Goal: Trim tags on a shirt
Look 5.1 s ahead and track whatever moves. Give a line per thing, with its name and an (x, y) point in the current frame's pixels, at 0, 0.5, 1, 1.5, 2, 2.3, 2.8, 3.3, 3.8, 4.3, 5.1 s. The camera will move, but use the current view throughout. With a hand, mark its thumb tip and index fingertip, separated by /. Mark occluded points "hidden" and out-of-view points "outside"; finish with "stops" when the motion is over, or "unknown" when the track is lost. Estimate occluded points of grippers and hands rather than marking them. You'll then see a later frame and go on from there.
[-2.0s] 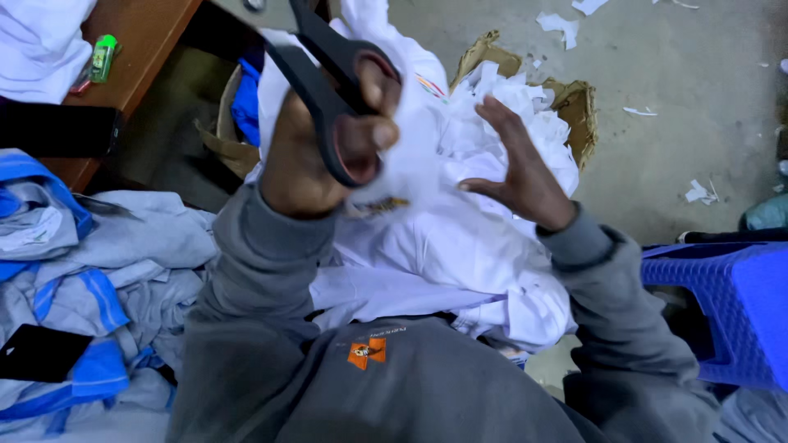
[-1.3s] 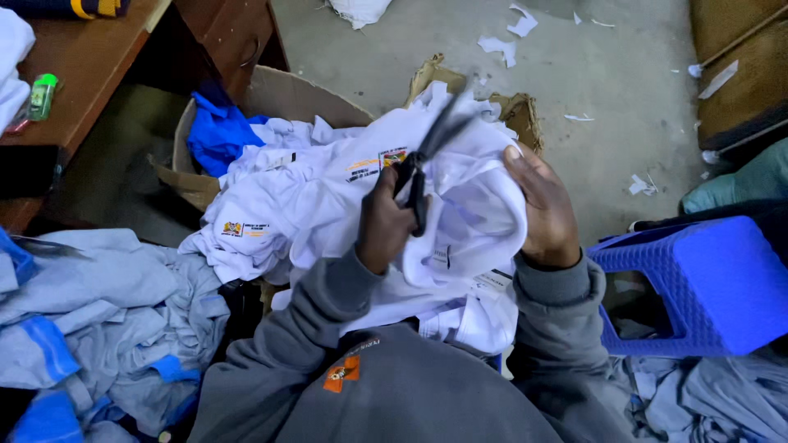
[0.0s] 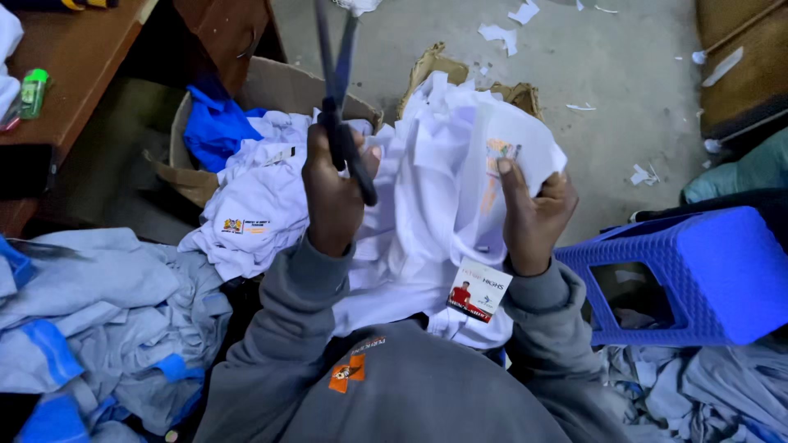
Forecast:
large black-handled scissors: (334, 105) (379, 165) (468, 211) (442, 170) (408, 300) (407, 286) (427, 274) (432, 271) (439, 256) (439, 245) (421, 245)
white embroidered polo shirt: (437, 209) (427, 223) (428, 211) (430, 220) (438, 216) (436, 214) (434, 216) (435, 209) (433, 207) (426, 211) (450, 212)
white embroidery backing sheet: (517, 166) (480, 202) (520, 196) (518, 218) (532, 204) (527, 205) (515, 215) (521, 218) (512, 223) (491, 230) (527, 235)
left hand: (375, 147)/(354, 138) (425, 207)/(421, 203) (471, 264)/(470, 232) (454, 233)/(455, 231) (375, 353)/(378, 352) (379, 337)/(369, 341) (408, 325)/(394, 330) (420, 328)/(408, 334) (419, 309)/(409, 307) (432, 295)/(414, 294) (366, 258)/(364, 240)
right hand: (504, 158)/(518, 156) (510, 165)/(494, 151) (519, 207)/(488, 220) (518, 208)/(505, 216) (549, 193)/(532, 175) (541, 183)/(522, 194) (519, 199)/(500, 211) (516, 216)/(496, 216) (499, 223)/(487, 231) (471, 240)/(464, 253) (598, 186)/(500, 192)

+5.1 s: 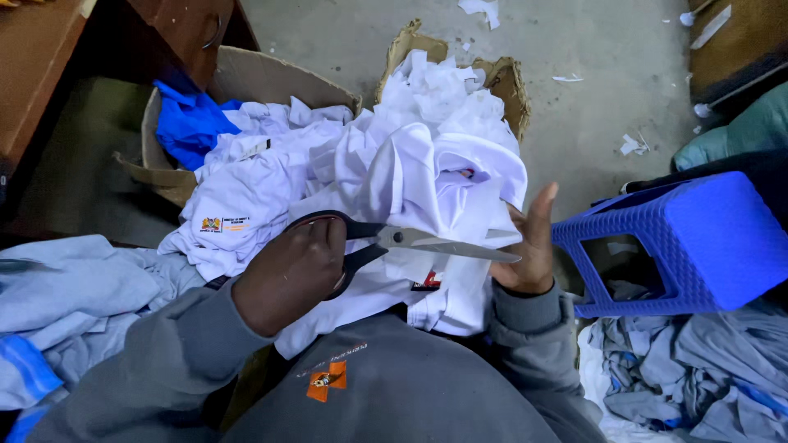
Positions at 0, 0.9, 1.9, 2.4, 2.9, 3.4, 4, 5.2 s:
large black-handled scissors: (394, 237) (404, 258) (388, 250) (397, 265) (411, 257) (410, 257) (410, 253) (395, 252)
white embroidery backing sheet: (492, 221) (502, 210) (483, 242) (545, 176) (534, 195) (526, 207) (504, 226) (458, 246)
left hand: (338, 254)/(334, 237) (357, 306)/(357, 295) (327, 267)/(321, 257) (353, 304)/(353, 300) (374, 300)/(372, 297) (374, 299)/(372, 297) (373, 300)/(371, 288) (359, 298)/(351, 292)
right hand: (562, 166)/(462, 179) (470, 217)/(471, 227) (553, 165)/(456, 180) (526, 182)/(515, 168) (515, 186)/(507, 193) (496, 212)/(492, 205) (455, 249)/(468, 214) (443, 242)/(442, 227)

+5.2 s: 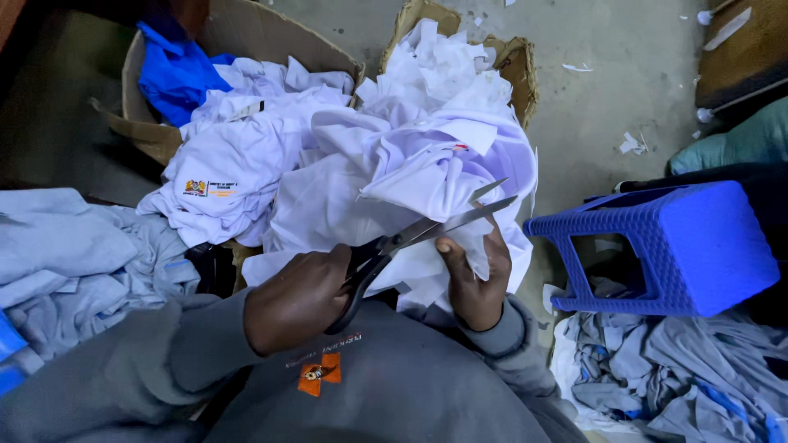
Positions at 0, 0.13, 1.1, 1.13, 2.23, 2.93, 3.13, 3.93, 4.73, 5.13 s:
large black-handled scissors: (394, 242) (391, 242) (500, 167) (481, 134) (369, 49) (339, 135) (262, 113) outside (398, 171) (318, 157)
white embroidered polo shirt: (406, 191) (406, 185) (436, 175) (442, 163) (400, 146) (393, 233) (379, 303) stops
white embroidered polo shirt: (225, 172) (225, 172) (225, 172) (225, 172) (225, 172) (225, 172) (229, 172) (327, 106) (405, 206) (494, 132)
white embroidery backing sheet: (462, 244) (457, 240) (597, 266) (604, 255) hidden hidden hidden hidden hidden hidden
left hand: (354, 287)/(345, 279) (351, 277)/(334, 276) (509, 203)/(502, 192) (500, 185)/(491, 177) (384, 109)/(376, 76) (338, 165)/(325, 166) (244, 133)/(253, 117) (402, 165)/(394, 154) (402, 217)/(382, 208) (361, 201)/(346, 196)
right hand: (447, 238)/(447, 221) (441, 236)/(445, 218) (642, 212)/(653, 201) (648, 203)/(661, 195) (445, 191)/(445, 186) (468, 198)/(461, 173) (508, 202)/(492, 157) (409, 211)/(407, 157) (449, 137)/(434, 128) (554, 54)/(556, 33)

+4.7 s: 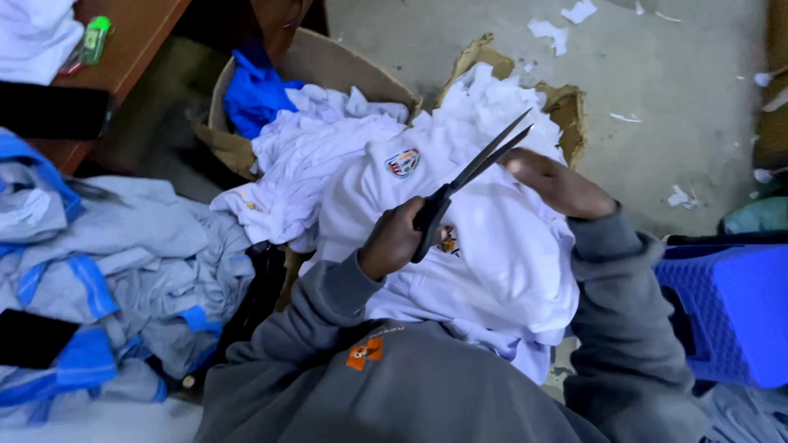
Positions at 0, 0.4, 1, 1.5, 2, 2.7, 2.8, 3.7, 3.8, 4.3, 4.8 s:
large black-handled scissors: (449, 191) (382, 170) (446, 190) (490, 212) (417, 75) (424, 135) (405, 111) (541, 140) (542, 135) (487, 183) (446, 276)
white embroidered polo shirt: (456, 221) (544, 162) (465, 239) (499, 229) (514, 226) (497, 213) (489, 223) (502, 211) (508, 214) (496, 224) (499, 210)
white embroidery backing strip: hidden hidden hidden hidden (532, 258) (582, 205) (593, 199) (593, 172) (574, 188) (592, 207) (580, 190)
left hand: (448, 233)/(430, 223) (415, 213)/(402, 208) (471, 261)/(466, 238) (486, 295)/(493, 280) (446, 146)/(439, 136) (468, 185)/(456, 172) (469, 191)/(455, 166) (569, 221)/(550, 210) (573, 221)/(556, 209) (493, 246)/(491, 248) (409, 320)/(404, 319)
right hand: (503, 163)/(487, 155) (605, 100)/(609, 81) (503, 265)/(487, 257) (515, 228)/(503, 210) (558, 239)/(550, 205) (631, 158)/(564, 139) (608, 156)/(548, 142) (524, 237)/(547, 232) (563, 232)/(560, 216) (578, 248)/(575, 227) (545, 262)/(551, 233)

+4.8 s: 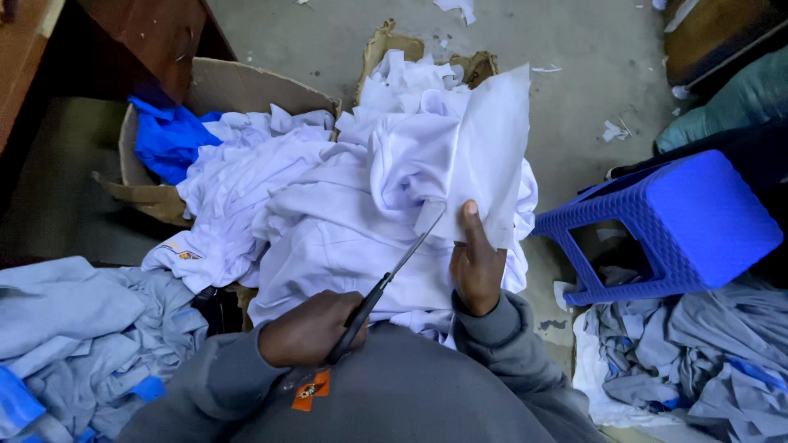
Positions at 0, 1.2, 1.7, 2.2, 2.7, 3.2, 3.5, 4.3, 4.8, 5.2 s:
large black-handled scissors: (387, 279) (411, 218) (348, 91) (376, 122) (293, 93) (381, 208) (325, 186) (377, 233) (409, 261) (411, 255)
white embroidered polo shirt: (412, 203) (396, 213) (418, 209) (443, 198) (425, 177) (409, 209) (396, 215) (415, 219) (417, 209) (408, 202)
white embroidery backing strip: (490, 160) (453, 199) (411, 261) (498, 91) hidden hidden hidden hidden hidden hidden
white embroidery backing sheet: hidden hidden (413, 142) (396, 201) (412, 143) (462, 189) (413, 174) (492, 166) (514, 161) (508, 161)
left hand: (360, 335)/(354, 336) (412, 282)/(415, 295) (369, 155)/(346, 135) (400, 186)/(401, 168) (374, 122)/(360, 104) (433, 262)/(421, 231) (388, 238)/(374, 212) (401, 293)/(394, 286) (391, 319)/(390, 313) (394, 307)/(388, 306)
right hand: (480, 237)/(473, 210) (428, 249)/(419, 257) (449, 235)/(444, 246) (506, 107)/(499, 106) (532, 107)/(475, 112) (498, 144)/(498, 152) (452, 158)/(471, 142) (493, 183)/(479, 190) (513, 184)/(493, 194) (497, 188)/(478, 185)

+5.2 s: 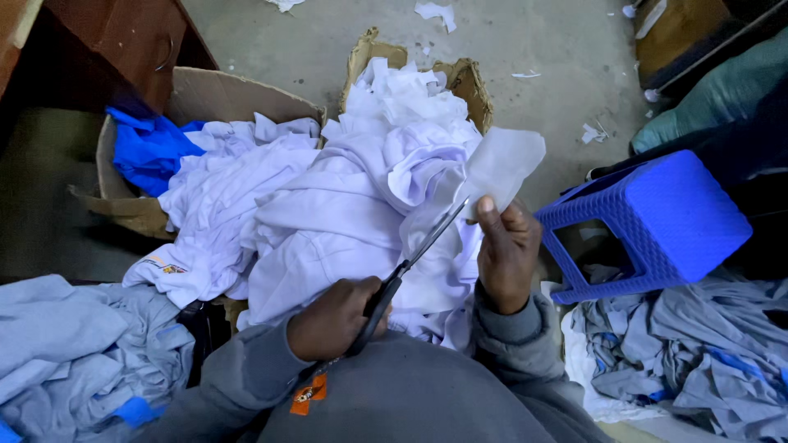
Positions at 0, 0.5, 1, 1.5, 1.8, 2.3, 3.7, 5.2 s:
large black-handled scissors: (404, 267) (411, 254) (382, 261) (384, 283) (389, 271) (399, 258) (359, 287) (381, 200)
white embroidered polo shirt: (400, 215) (396, 227) (400, 215) (394, 213) (392, 206) (401, 210) (408, 209) (421, 224)
white embroidery backing sheet: (496, 175) (458, 216) (478, 227) (491, 209) (484, 217) (477, 230) (407, 293) hidden
left hand: (388, 319)/(382, 318) (406, 309)/(396, 306) (326, 288)/(318, 271) (343, 327)/(341, 327) (356, 319)/(350, 321) (369, 308)/(362, 308) (320, 337)/(309, 322) (402, 255)/(397, 233)
right hand: (486, 201)/(468, 197) (440, 247)/(436, 265) (487, 219)/(466, 219) (491, 218)/(485, 188) (474, 235)/(469, 206) (449, 250)/(441, 243) (407, 282)/(432, 292) (469, 147)/(476, 152)

